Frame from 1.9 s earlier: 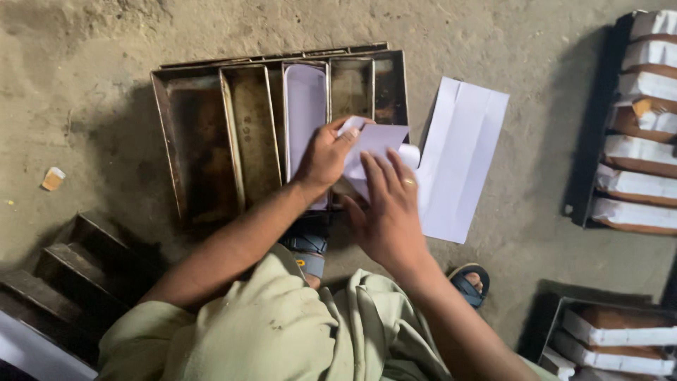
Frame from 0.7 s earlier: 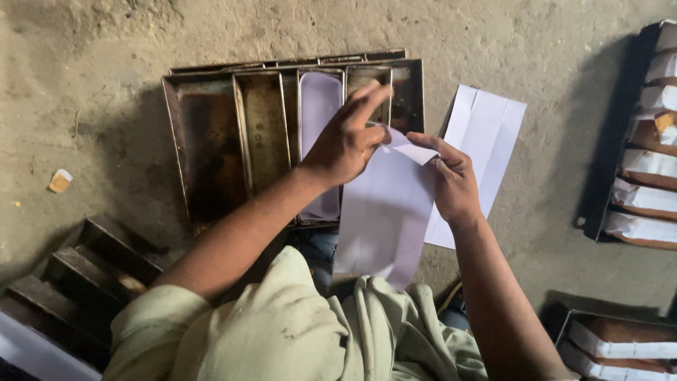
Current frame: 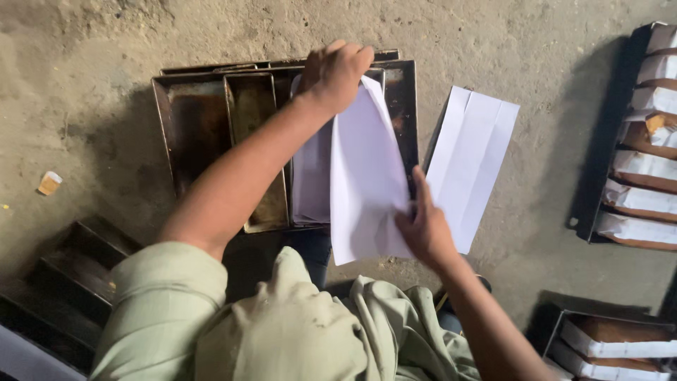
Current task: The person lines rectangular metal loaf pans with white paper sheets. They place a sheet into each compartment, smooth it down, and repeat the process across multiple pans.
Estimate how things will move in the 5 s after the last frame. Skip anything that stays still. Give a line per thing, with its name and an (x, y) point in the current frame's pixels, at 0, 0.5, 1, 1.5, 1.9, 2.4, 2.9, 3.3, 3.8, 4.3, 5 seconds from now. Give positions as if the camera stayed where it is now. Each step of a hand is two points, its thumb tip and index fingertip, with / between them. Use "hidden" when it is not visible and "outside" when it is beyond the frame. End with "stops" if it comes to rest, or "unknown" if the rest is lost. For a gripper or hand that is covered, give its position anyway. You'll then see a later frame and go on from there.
white paper liner sheet: (368, 175) (367, 144) (368, 129) (371, 138) (364, 141) (341, 129) stops
white paper liner sheet: (469, 167) (469, 167) (469, 167) (469, 167) (469, 167) (469, 167) (457, 154) (458, 165) (313, 170) (307, 182) (242, 162)
large dark metal tray: (286, 146) (286, 146) (286, 146) (286, 146) (286, 146) (286, 146) (270, 143) (277, 141) stops
rectangular metal loaf pan: (257, 148) (257, 148) (257, 148) (257, 148) (257, 148) (257, 148) (219, 149) (227, 151) stops
rectangular metal loaf pan: (312, 150) (312, 150) (312, 150) (312, 150) (312, 150) (312, 150) (289, 143) (298, 137) stops
rectangular metal loaf pan: (363, 138) (363, 138) (363, 138) (363, 138) (363, 138) (363, 138) (338, 135) (341, 130) stops
left hand: (353, 57)/(352, 71) (345, 135)/(368, 115) (365, 199)/(351, 194) (372, 114)/(370, 110) (360, 104)/(358, 94) (269, 160)/(257, 127) (173, 159)/(130, 140) (211, 162)/(179, 132) (291, 129)/(295, 127) (269, 125)/(266, 114) (202, 65)/(201, 59)
right hand: (396, 213)/(421, 169) (418, 223)/(394, 177) (366, 227)/(374, 203) (355, 231)/(354, 199) (356, 239)/(353, 194) (435, 331)/(403, 302) (432, 180)/(436, 184) (445, 179)/(449, 188) (331, 161)/(354, 126) (322, 128)/(311, 125) (249, 239)/(236, 184)

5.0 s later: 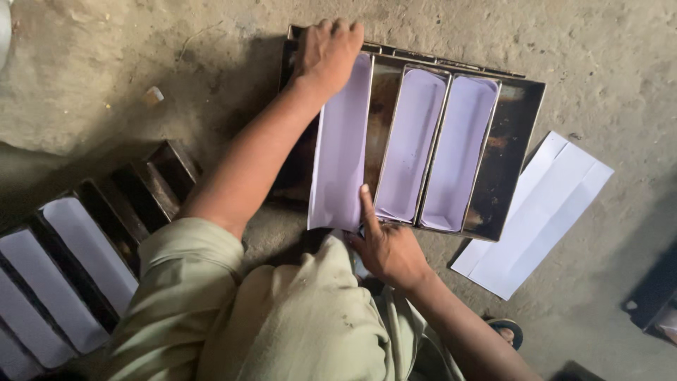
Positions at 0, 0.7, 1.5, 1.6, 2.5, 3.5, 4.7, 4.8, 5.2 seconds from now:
white paper liner sheet: (342, 145) (332, 131) (341, 128) (389, 29) stops
white paper liner sheet: (532, 215) (532, 215) (532, 215) (532, 215) (532, 215) (537, 231) (478, 228) (479, 225) (496, 197)
large dark metal tray: (405, 143) (405, 143) (405, 143) (405, 143) (442, 13) (465, 57) stops
rectangular metal loaf pan: (342, 138) (342, 138) (342, 138) (342, 138) (385, 2) (403, 37) stops
rectangular metal loaf pan: (410, 145) (410, 145) (410, 145) (410, 145) (457, 14) (479, 59) stops
rectangular metal loaf pan: (459, 153) (459, 153) (459, 153) (459, 153) (514, 22) (538, 77) stops
left hand: (344, 41)/(347, 34) (324, 198)/(308, 198) (348, 104)/(349, 91) (334, 107)/(335, 88) outside (346, 233)/(360, 203) (485, 151)/(496, 143) (495, 154)/(507, 147) (497, 97)/(497, 100)
right hand: (348, 228)/(367, 176) (329, 227)/(329, 196) (335, 225)/(330, 193) (373, 227)/(377, 191) (565, 99)/(590, 78) (497, 241)/(509, 254) (510, 181)/(504, 163) (513, 181)/(511, 161) (501, 228)/(539, 193)

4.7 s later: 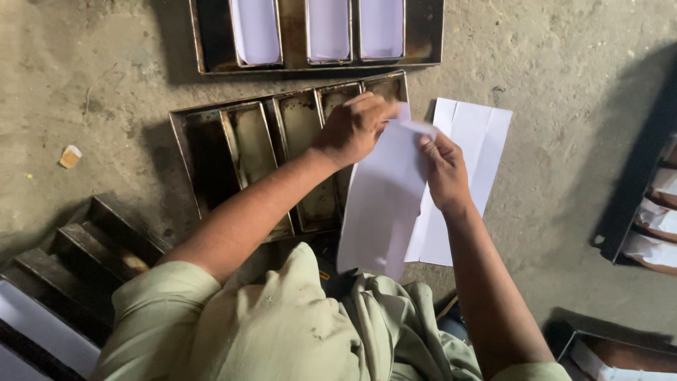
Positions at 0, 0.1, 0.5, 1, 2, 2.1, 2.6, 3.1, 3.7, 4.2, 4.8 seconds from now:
white paper liner sheet: (385, 196) (383, 192) (406, 161) (409, 157) (405, 151) (409, 151) (409, 141) (385, 140) stops
white paper liner sheet: (468, 175) (468, 175) (468, 175) (468, 175) (468, 175) (468, 175) (468, 175) (476, 168) (469, 174) (376, 176) (363, 195)
left hand: (385, 122)/(391, 112) (392, 122)/(400, 113) (392, 69)/(393, 71) (382, 173)/(403, 157) (398, 132)/(396, 125) (395, 114)/(401, 92) (395, 132)/(396, 118) (373, 212)/(372, 203) (404, 194)/(406, 183) (359, 135)/(359, 134) (358, 123)/(362, 125)
right hand: (421, 142)/(411, 127) (422, 141)/(415, 123) (431, 188)/(451, 145) (456, 222)/(423, 188) (392, 226)/(397, 200) (394, 231)/(396, 201) (417, 209)/(417, 188) (444, 210)/(446, 209) (445, 205)/(459, 208) (411, 150)/(419, 137) (399, 144)/(386, 132)

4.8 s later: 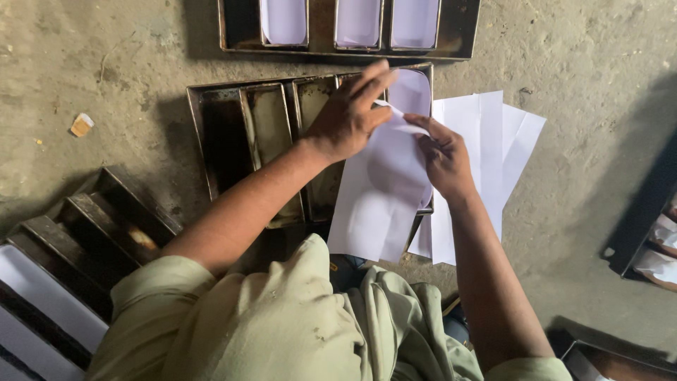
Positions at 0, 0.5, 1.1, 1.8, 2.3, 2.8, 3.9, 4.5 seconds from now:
white paper liner sheet: (379, 185) (378, 182) (373, 150) (370, 132) (370, 130) (369, 128) (378, 158) (379, 179)
left hand: (379, 109)/(383, 112) (382, 99)/(386, 95) (356, 95)/(376, 72) (361, 201)/(362, 195) (364, 211)/(350, 203) (353, 207)/(349, 191) (369, 136)/(372, 103) (367, 115)/(376, 112)
right hand: (418, 135)/(406, 121) (406, 165)/(422, 125) (414, 219)/(410, 181) (396, 214)/(383, 206) (373, 224)/(381, 199) (382, 218)/(382, 204) (409, 160)/(423, 126) (419, 140)/(410, 123)

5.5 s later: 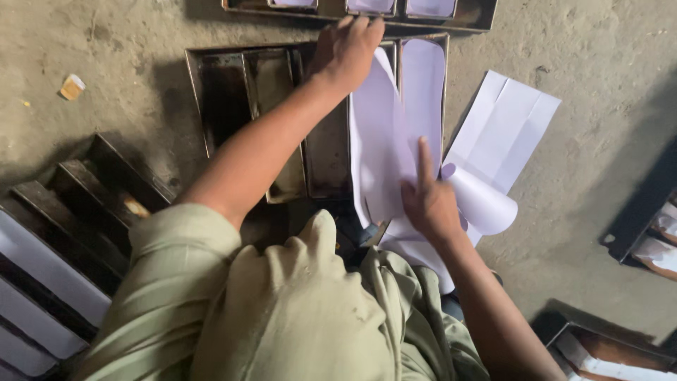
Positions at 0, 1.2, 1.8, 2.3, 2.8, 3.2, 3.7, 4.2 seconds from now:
white paper liner sheet: (378, 138) (368, 108) (377, 117) (386, 113) (355, 83) stops
white paper liner sheet: hidden (458, 222) (458, 222) (458, 222) (486, 234) (414, 177) (355, 167) (346, 175)
left hand: (372, 37)/(378, 26) (368, 165)/(361, 164) (380, 86)/(381, 71) (377, 105)/(375, 100) (412, 165)/(432, 149) (406, 135)/(409, 95) (340, 98)/(344, 90) (359, 96)/(352, 98)
right hand: (406, 185)/(429, 142) (386, 193)/(375, 185) (368, 205)/(363, 182) (445, 192)/(465, 175) (507, 202)/(503, 193) (457, 138)/(463, 131) (398, 104)/(389, 104) (383, 114)/(374, 86)

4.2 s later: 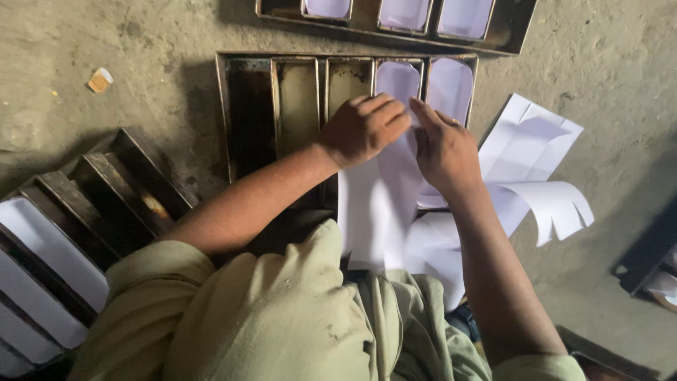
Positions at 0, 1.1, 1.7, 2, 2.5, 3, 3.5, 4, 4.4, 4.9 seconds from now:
white paper liner sheet: (378, 190) (355, 138) (350, 120) (348, 120) (355, 123) (358, 116) (349, 93) stops
white paper liner sheet: (436, 254) (436, 254) (436, 254) (436, 254) (436, 254) (436, 254) (490, 233) (514, 202) (372, 173) (343, 146)
left hand: (400, 114)/(393, 116) (357, 38)/(362, 27) (332, 183)/(327, 185) (336, 202)/(325, 191) (356, 94)/(362, 72) (363, 94)/(361, 84) (273, 95)/(246, 64) (432, 164)/(435, 117) (377, 120)/(378, 119) (366, 88)/(371, 74)
right hand: (420, 134)/(415, 106) (361, 228)/(378, 178) (364, 200)/(353, 187) (342, 219)/(354, 193) (346, 218)/(342, 185) (383, 214)/(382, 198) (499, 221)/(502, 210) (516, 179)/(522, 159) (426, 128)/(419, 119) (403, 105)/(397, 77)

